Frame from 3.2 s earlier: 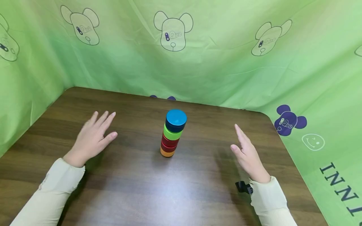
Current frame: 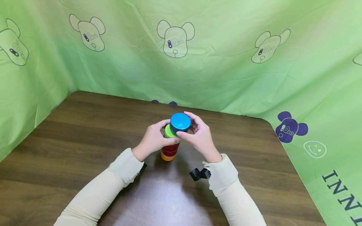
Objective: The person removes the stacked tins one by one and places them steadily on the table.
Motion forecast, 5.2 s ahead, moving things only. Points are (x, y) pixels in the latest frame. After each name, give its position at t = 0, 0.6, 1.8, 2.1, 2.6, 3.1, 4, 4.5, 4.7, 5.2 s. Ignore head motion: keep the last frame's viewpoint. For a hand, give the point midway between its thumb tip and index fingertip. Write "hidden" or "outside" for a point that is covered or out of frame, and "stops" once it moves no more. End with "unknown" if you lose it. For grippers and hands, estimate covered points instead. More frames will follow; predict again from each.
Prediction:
blue round tin: (180, 124) (189, 123) (213, 136) (211, 143) (209, 149) (209, 150) (210, 153) stops
right hand: (191, 122) (200, 123) (223, 136) (222, 142) (220, 149) (219, 150) (219, 153) (218, 154) stops

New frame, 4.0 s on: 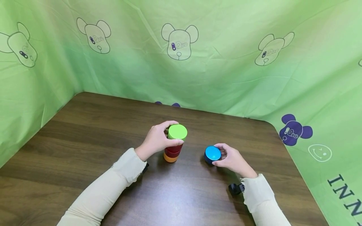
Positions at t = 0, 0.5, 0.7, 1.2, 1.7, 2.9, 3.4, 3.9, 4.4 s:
left hand: (190, 133) (190, 133) (190, 133) (190, 133) (190, 133) (183, 138) stops
right hand: (222, 155) (221, 156) (220, 157) (220, 157) (221, 157) (217, 140) (200, 134) (188, 133) (186, 134)

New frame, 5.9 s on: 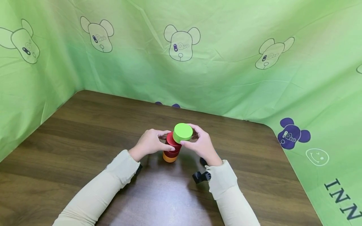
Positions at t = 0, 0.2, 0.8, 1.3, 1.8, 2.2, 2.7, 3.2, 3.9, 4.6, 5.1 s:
lime green round tin: (183, 133) (185, 133) (189, 135) (197, 135) (200, 141) (202, 143) (207, 145) (213, 147) (225, 149) (231, 152) (233, 153)
right hand: (192, 133) (195, 134) (199, 135) (208, 136) (209, 141) (212, 144) (216, 145) (223, 148) (235, 150) (241, 152) (242, 154)

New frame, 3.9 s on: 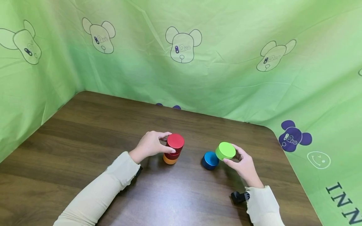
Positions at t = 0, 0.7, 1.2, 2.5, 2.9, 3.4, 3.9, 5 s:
lime green round tin: (226, 151) (233, 154) (234, 155) (230, 160) (231, 161) (230, 162) stops
right hand: (236, 152) (242, 155) (243, 156) (239, 162) (240, 162) (240, 164) stops

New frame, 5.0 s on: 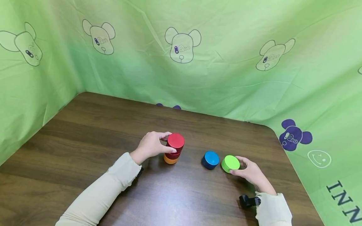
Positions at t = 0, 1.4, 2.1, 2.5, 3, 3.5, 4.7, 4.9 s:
red round tin: (175, 143) (175, 143) (175, 143) (176, 143) (176, 143) (176, 144) (192, 150) (196, 150)
left hand: (184, 142) (181, 148) stops
right hand: (243, 165) (213, 149) (189, 144) (186, 141) (184, 141) (184, 142) (200, 149) (205, 149)

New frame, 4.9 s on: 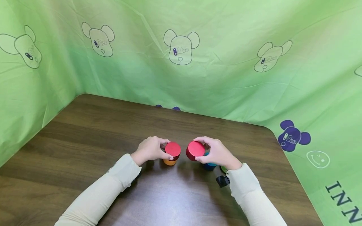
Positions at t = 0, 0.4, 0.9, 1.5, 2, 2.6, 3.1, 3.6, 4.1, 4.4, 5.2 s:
red round tin: (195, 151) (207, 151) (223, 152) (240, 157) (254, 160) (256, 165) (253, 166) (252, 167) stops
right hand: (204, 150) (216, 150) (232, 151) (249, 157) (262, 159) (265, 164) (263, 165) (261, 166) (261, 167) (261, 168) (266, 155)

